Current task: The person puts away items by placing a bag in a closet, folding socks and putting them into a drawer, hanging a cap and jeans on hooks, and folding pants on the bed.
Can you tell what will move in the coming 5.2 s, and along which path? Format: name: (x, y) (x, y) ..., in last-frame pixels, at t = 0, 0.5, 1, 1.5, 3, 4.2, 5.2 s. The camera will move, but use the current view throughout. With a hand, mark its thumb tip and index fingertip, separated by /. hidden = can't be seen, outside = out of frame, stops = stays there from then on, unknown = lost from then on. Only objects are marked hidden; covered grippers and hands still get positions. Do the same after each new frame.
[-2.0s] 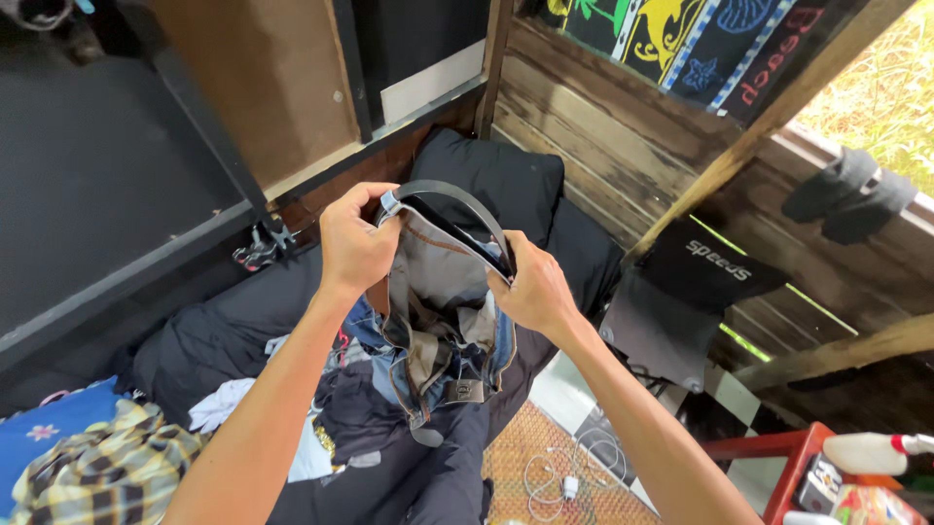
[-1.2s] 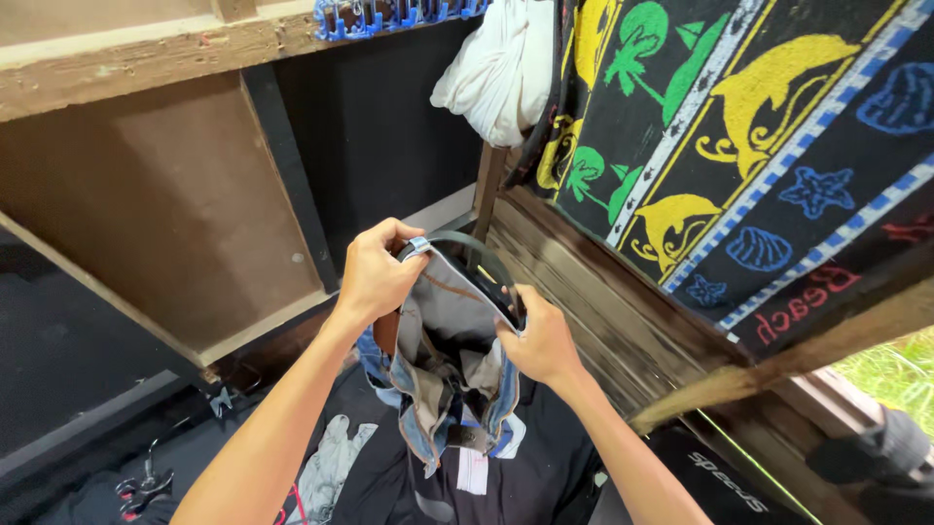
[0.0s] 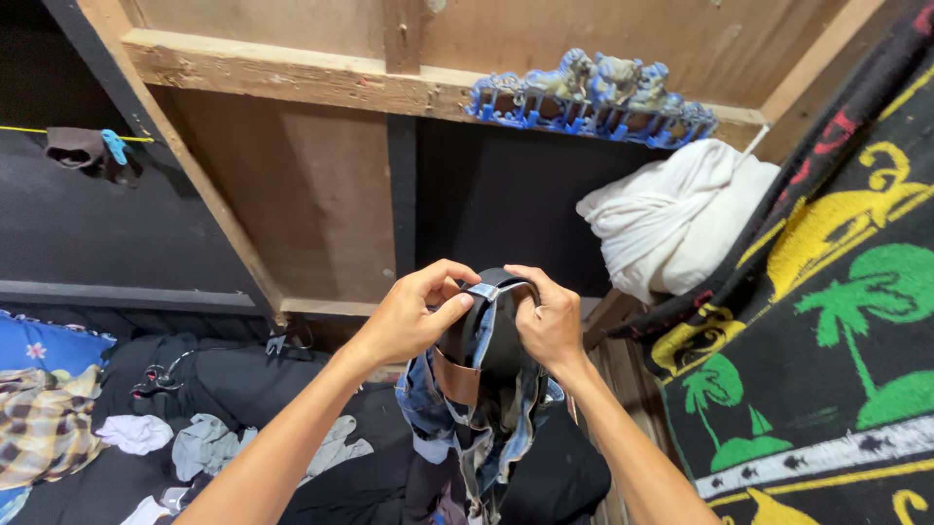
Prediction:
blue jeans with belt: (474, 382) (464, 334) (435, 282) (445, 279) (442, 256) stops
left hand: (468, 296)/(477, 274) (460, 233)/(453, 225) (457, 142)/(452, 147) (458, 127)/(453, 135) (449, 230)/(453, 175) (242, 408)/(226, 359) outside
right hand: (525, 289)/(511, 266) (498, 239)/(480, 225) (453, 192)/(481, 147) (457, 168)/(472, 128) (498, 243)/(511, 178) (331, 393)/(307, 329) outside

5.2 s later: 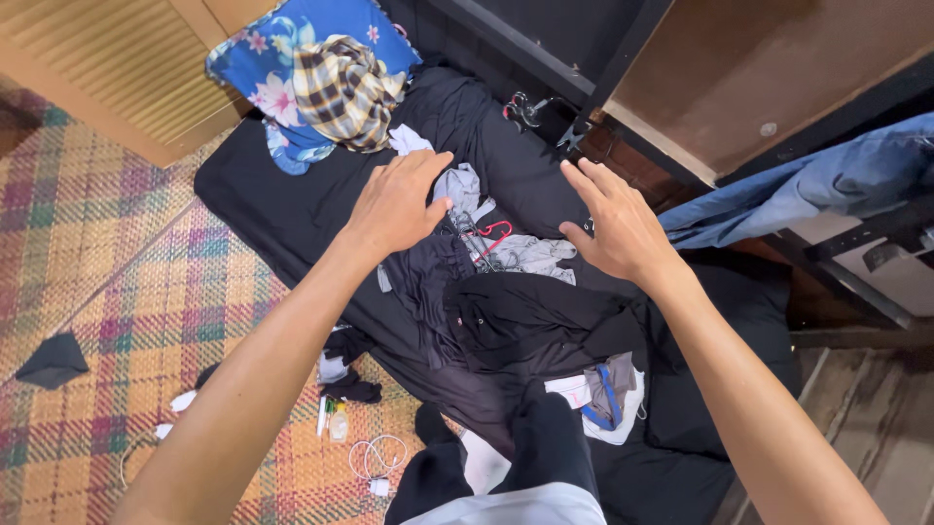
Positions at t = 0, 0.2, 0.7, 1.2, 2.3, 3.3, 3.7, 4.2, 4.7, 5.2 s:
black pants: (533, 321) (533, 321) (533, 321) (533, 321) (533, 321) (483, 310) (478, 293) (485, 284) (489, 299) (483, 299)
left hand: (447, 205)/(446, 157) (434, 215)/(431, 169) (439, 236)/(433, 203) (433, 266)/(428, 242) (430, 287)/(422, 274) (427, 277)/(423, 273) (431, 266)/(431, 271) (459, 286)/(451, 281) (456, 293)/(453, 285) (453, 281)/(450, 280)
right hand: (565, 233)/(567, 163) (550, 233)/(546, 171) (499, 236)/(486, 195) (471, 260)/(457, 232) (447, 289)/(440, 276) (432, 283)/(436, 280) (438, 248)/(442, 247) (445, 227)/(450, 227) (455, 270)/(450, 262) (445, 264)/(449, 265)

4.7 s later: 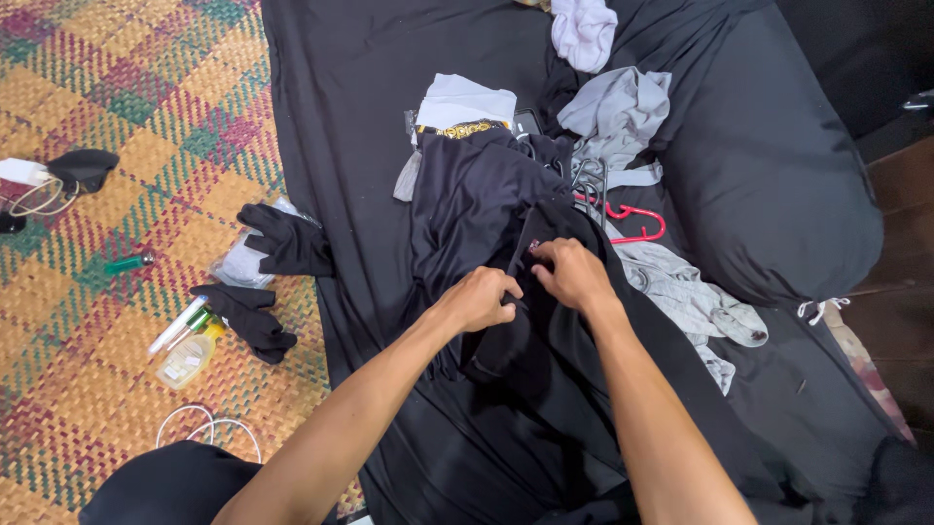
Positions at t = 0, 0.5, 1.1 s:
black pants: (562, 365) (552, 358) (601, 349)
left hand: (511, 310)/(517, 292) (519, 285)/(515, 279) (636, 225)/(622, 212)
right hand: (537, 270)/(537, 252) (526, 248)/(531, 255) (650, 224)/(654, 203)

